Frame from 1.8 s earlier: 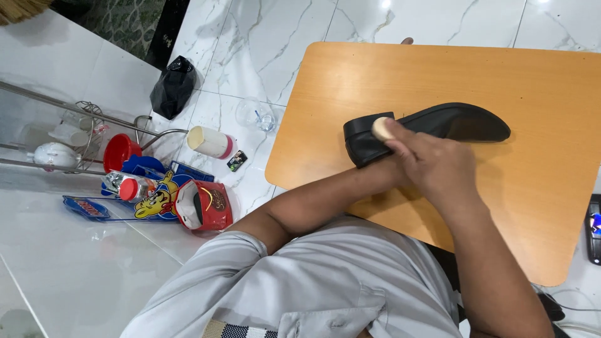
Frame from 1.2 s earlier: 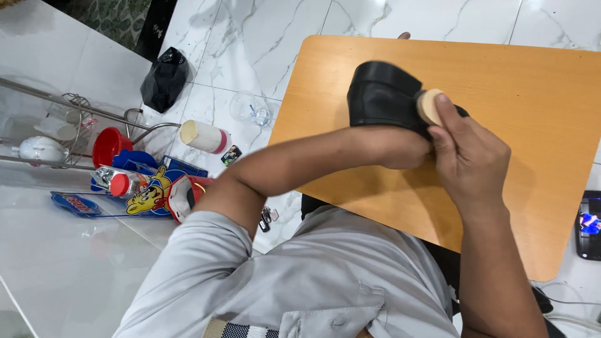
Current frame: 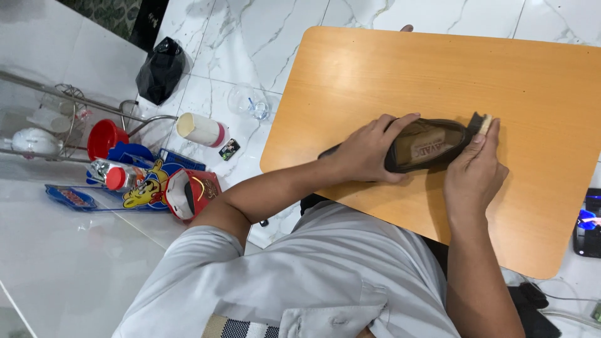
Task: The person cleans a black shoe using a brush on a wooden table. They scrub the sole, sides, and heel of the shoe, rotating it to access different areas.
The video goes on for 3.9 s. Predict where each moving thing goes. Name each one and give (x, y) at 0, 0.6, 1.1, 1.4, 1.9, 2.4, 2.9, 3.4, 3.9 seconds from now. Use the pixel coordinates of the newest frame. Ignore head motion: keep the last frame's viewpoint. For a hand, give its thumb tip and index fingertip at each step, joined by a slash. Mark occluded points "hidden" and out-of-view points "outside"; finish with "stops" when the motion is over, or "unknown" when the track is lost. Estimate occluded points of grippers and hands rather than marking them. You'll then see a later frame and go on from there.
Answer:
black leather shoe: (402, 150) (398, 137) (384, 144) (382, 145) (382, 146) (390, 153) (393, 155) (394, 156) (401, 150)
small wooden shoe brush: (482, 129) (418, 131) (406, 152) (401, 160) (456, 136) (446, 145) (424, 150) (414, 132) (418, 135)
left hand: (403, 180)/(414, 113) (404, 130)/(405, 106) (380, 141)/(389, 117) (374, 143)/(383, 121) (380, 172)/(398, 119) (382, 176)/(410, 143) (376, 176)/(397, 153) (381, 178)/(398, 154) (390, 167)/(404, 134)
right hand: (481, 135)/(499, 121) (417, 149)/(419, 120) (417, 171)/(408, 156) (410, 175)/(408, 164) (463, 147)/(467, 132) (464, 150)/(455, 143) (443, 152)/(432, 147) (427, 133)/(417, 129) (433, 138)/(422, 130)

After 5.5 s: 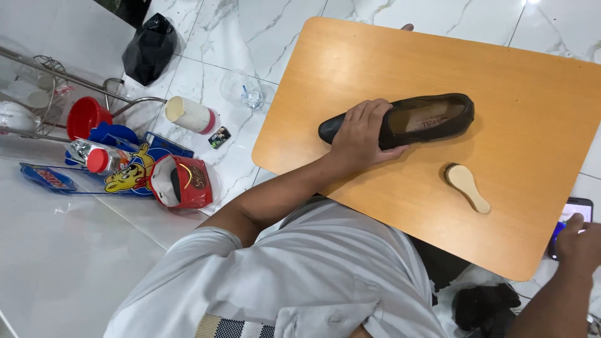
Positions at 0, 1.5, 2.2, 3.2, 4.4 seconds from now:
black leather shoe: (399, 122) (413, 130) (418, 148) (408, 157) (409, 153)
small wooden shoe brush: (466, 186) (476, 174) (440, 170) (407, 196) (374, 203)
left hand: (405, 145)/(390, 105) (413, 155)/(400, 106) (426, 161)/(400, 146) (416, 149)/(395, 151) (419, 152)/(399, 149)
right hand: (582, 217)/(579, 229) (462, 183)/(481, 170) (417, 181)/(447, 181) (416, 188)/(429, 193) (386, 199)/(405, 202)

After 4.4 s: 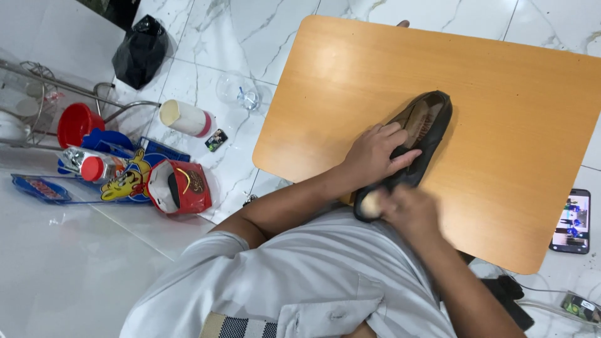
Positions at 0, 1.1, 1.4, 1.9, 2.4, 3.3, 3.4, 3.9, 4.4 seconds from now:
black leather shoe: (408, 155) (407, 158) (408, 155) (404, 156) (406, 153) (406, 156) (406, 158) (382, 102) (395, 176)
small wooden shoe brush: (374, 204) (368, 216) (377, 204) (393, 197) (404, 179) (409, 181) (419, 176) (571, 176) (458, 164)
left hand: (417, 153)/(398, 151) (415, 151)/(394, 152) (414, 148)/(394, 151) (412, 148)/(391, 153) (414, 144)/(391, 151) (413, 152)/(404, 148) (414, 152)/(406, 146) (380, 101)/(369, 104) (383, 176)/(387, 159)
right hand: (385, 200)/(403, 202) (379, 203)/(395, 207) (390, 194)/(405, 199) (400, 192)/(416, 199) (413, 174)/(429, 187) (414, 184)/(427, 193) (424, 172)/(440, 189) (586, 181)/(561, 180) (456, 171)/(473, 171)

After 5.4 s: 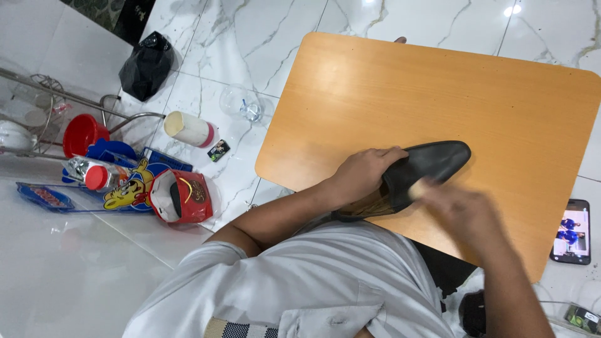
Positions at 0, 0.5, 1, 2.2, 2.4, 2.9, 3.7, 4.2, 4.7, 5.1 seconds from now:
small wooden shoe brush: (421, 192) (445, 162) (395, 207) (423, 193) (418, 182) (416, 203) (472, 161) (412, 186) (442, 167) (478, 163)
left hand: (384, 171)/(403, 155) (385, 173)/(405, 157) (379, 169)/(406, 162) (389, 178)/(406, 164) (386, 173)/(407, 164) (388, 180)/(407, 167) (389, 180)/(410, 166) (387, 178)/(405, 165) (385, 179)/(393, 162) (382, 179)/(388, 168)
right hand: (427, 200)/(429, 191) (444, 171)/(451, 159) (404, 217)/(397, 202) (430, 204)/(432, 194) (427, 186)/(435, 186) (423, 207)/(427, 199) (463, 176)/(469, 167) (428, 203)/(420, 185) (439, 169)/(448, 169) (464, 157)/(477, 171)

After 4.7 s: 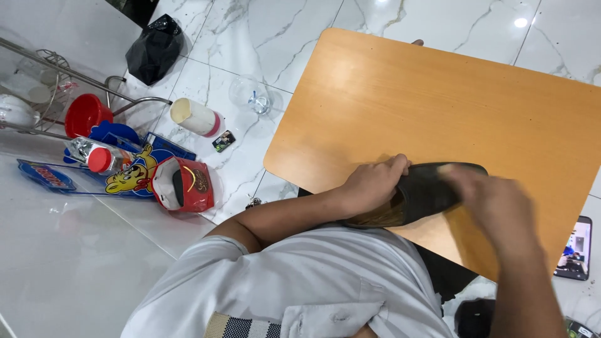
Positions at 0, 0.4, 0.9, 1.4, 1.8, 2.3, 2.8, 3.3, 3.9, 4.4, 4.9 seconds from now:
black leather shoe: (413, 192) (411, 191) (414, 192) (406, 168) (411, 173) (406, 169) (406, 179) (407, 178) (412, 179) (409, 177) (411, 182)
small wooden shoe brush: (449, 173) (486, 171) (409, 176) (436, 187) (484, 143) (466, 151) (410, 171) (473, 146) (464, 157) (407, 176) (457, 162)
left hand: (391, 181)/(400, 164) (388, 180)/(396, 170) (389, 181)/(395, 166) (384, 165)/(390, 156) (389, 167)/(401, 152) (387, 165)/(397, 153) (390, 173)/(400, 159) (389, 176)/(402, 160) (388, 170)/(403, 159) (394, 169)/(401, 159) (390, 172)/(400, 163)
right hand: (446, 174)/(454, 175) (472, 164)/(484, 179) (415, 179)/(422, 179) (443, 190)/(447, 181) (476, 148)/(495, 144) (470, 161)/(469, 154) (420, 178)/(422, 161) (460, 158)/(470, 152) (454, 168)/(464, 169) (426, 180)/(432, 177) (451, 169)/(460, 171)

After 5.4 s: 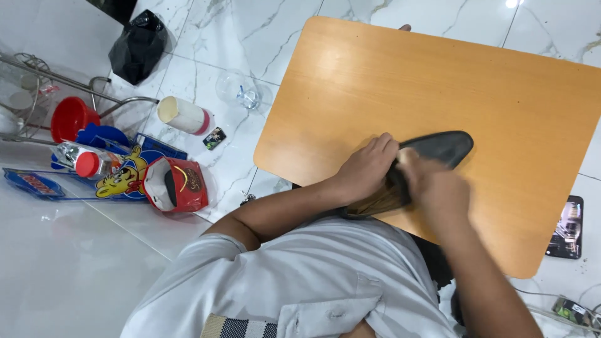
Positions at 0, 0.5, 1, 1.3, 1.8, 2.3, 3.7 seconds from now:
small wooden shoe brush: (406, 158) (436, 174) (431, 156) (468, 153) (430, 174) (449, 163) (501, 201)
right hand: (422, 160)/(435, 167) (438, 181)/(444, 175) (436, 164)/(444, 152) (455, 167)/(464, 162) (441, 183)/(445, 167) (451, 175)/(451, 166) (591, 215)/(587, 232)

